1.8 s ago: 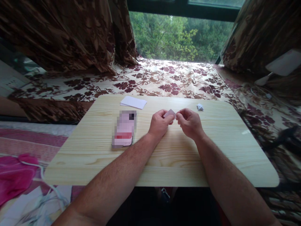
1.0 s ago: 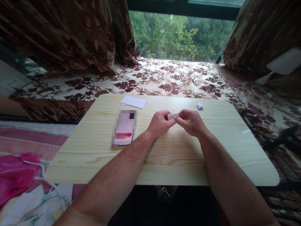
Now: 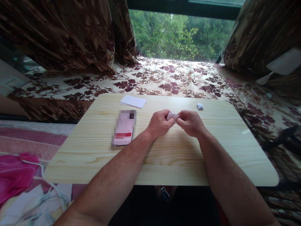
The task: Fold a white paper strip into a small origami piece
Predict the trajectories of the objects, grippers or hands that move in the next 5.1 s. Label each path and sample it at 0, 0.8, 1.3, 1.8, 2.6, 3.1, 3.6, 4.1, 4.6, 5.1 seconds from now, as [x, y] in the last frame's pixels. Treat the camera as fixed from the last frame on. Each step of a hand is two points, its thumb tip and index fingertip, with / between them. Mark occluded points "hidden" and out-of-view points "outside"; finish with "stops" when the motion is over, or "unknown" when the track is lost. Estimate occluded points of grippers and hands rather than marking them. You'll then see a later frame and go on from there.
left hand: [174, 119]/[170, 122] [173, 119]/[173, 119] [176, 119]/[174, 120] [178, 120]/[176, 121] [176, 115]/[172, 117] [173, 109]/[171, 111] [172, 109]/[172, 110] [173, 110]/[173, 111] [174, 113]/[172, 117] [176, 115]/[175, 121]
right hand: [177, 120]/[177, 122] [176, 119]/[178, 121] [176, 119]/[179, 122] [176, 121]/[181, 123] [178, 113]/[179, 117] [174, 118]/[177, 114] [174, 118]/[178, 113] [175, 117]/[178, 114] [176, 117]/[175, 116] [177, 115]/[178, 115]

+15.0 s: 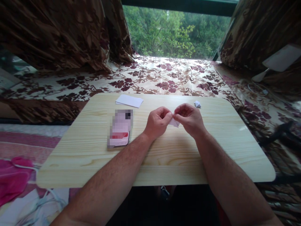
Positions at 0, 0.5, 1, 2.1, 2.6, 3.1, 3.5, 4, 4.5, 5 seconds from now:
small folded white paper strip: [174, 122] [172, 116] [172, 117] [171, 115] [172, 115] [174, 117] [174, 117] [174, 114] stops
left hand: [173, 113]/[171, 118] [171, 110]/[168, 114] [171, 110]/[168, 114] [170, 109]/[167, 113] [169, 109]/[167, 113] [172, 112]/[169, 116] [171, 112]/[169, 116] stops
right hand: [172, 116]/[176, 113] [173, 113]/[173, 113] [172, 113]/[173, 116] [172, 112]/[172, 116] [171, 112]/[172, 117] [171, 115]/[173, 117] [171, 115]/[172, 117] [170, 115]/[173, 116] [171, 115]/[172, 117] [173, 114]/[175, 116]

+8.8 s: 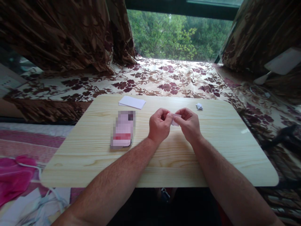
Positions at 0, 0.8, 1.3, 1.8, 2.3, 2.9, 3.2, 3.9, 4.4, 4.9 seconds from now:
small folded white paper strip: [175, 119] [175, 116] [175, 116] [176, 120] [176, 120] [170, 115] [173, 113] stops
left hand: [173, 113]/[171, 117] [172, 112]/[171, 115] [172, 113]/[171, 116] [174, 114]/[172, 117] [174, 114]/[172, 118] [167, 109]/[164, 108] [172, 110]/[170, 109] [175, 115]/[170, 120] [172, 115]/[172, 119] [174, 112]/[174, 118]

